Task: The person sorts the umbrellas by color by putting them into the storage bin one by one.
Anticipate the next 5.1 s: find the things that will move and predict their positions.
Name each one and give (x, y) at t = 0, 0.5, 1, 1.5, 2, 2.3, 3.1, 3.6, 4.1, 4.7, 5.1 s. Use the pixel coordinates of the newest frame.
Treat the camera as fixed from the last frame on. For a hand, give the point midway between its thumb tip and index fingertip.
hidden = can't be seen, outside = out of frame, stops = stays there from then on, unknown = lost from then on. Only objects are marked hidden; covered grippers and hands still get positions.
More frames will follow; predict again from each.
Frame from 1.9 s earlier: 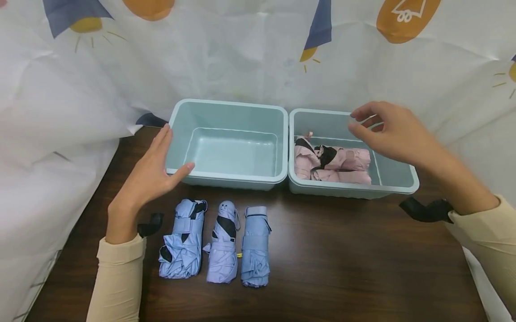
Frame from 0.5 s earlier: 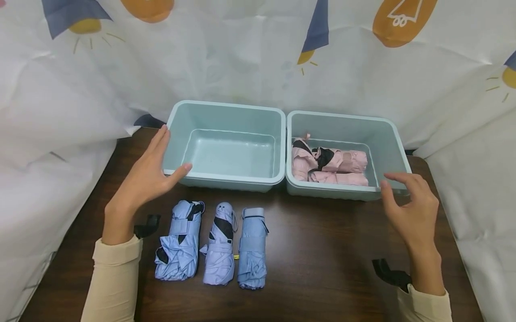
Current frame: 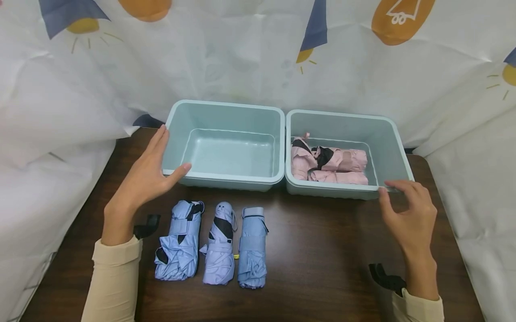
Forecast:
right hand: (382, 187) (383, 180) (386, 172) (389, 166) stops

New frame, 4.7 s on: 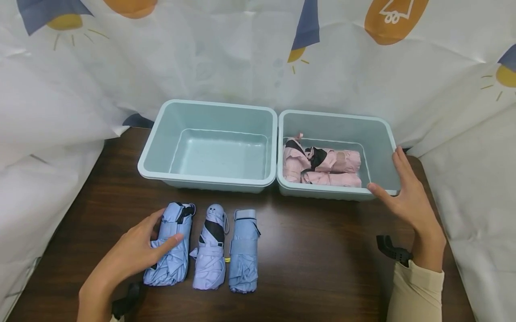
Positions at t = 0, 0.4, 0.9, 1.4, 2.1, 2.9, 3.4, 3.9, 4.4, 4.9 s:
blue folded umbrella with black patches: (172, 245) (172, 245) (172, 245) (177, 244) (178, 244) (174, 247) (166, 246) (160, 210) (174, 169) (191, 147)
left hand: (161, 225) (162, 226) (165, 227) (165, 232) (165, 233) (165, 232) (163, 230) (155, 199) (167, 164) (183, 142)

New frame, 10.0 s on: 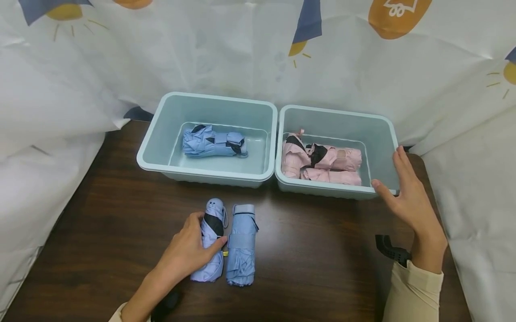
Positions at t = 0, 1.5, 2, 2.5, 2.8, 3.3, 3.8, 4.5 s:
lavender folded umbrella with yellow tag: (210, 241) (200, 243) (195, 241) (190, 238) (189, 233) (186, 214) (183, 182) (190, 156)
left hand: (205, 230) (195, 232) (190, 230) (188, 225) (188, 221) (189, 203) (185, 172) (192, 147)

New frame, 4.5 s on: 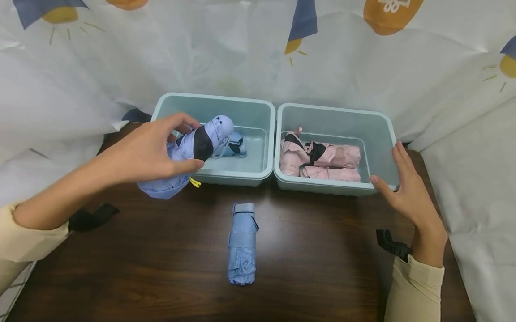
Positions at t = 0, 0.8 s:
lavender folded umbrella with yellow tag: (188, 156) (200, 139)
left hand: (190, 146) (201, 137)

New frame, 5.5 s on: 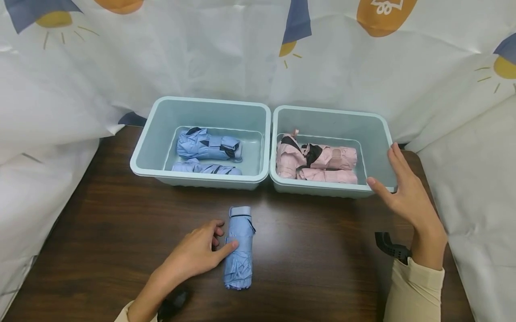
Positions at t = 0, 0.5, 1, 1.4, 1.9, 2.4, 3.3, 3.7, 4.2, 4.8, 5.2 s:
plain blue folded umbrella: (239, 248) (239, 248) (240, 248) (240, 248) (240, 248) (233, 251) (220, 242) (215, 232) (216, 205) (216, 153) (229, 135)
left hand: (222, 234) (229, 235) (232, 236) (232, 238) (232, 238) (227, 240) (212, 227) (208, 214) (210, 187) (209, 135) (225, 123)

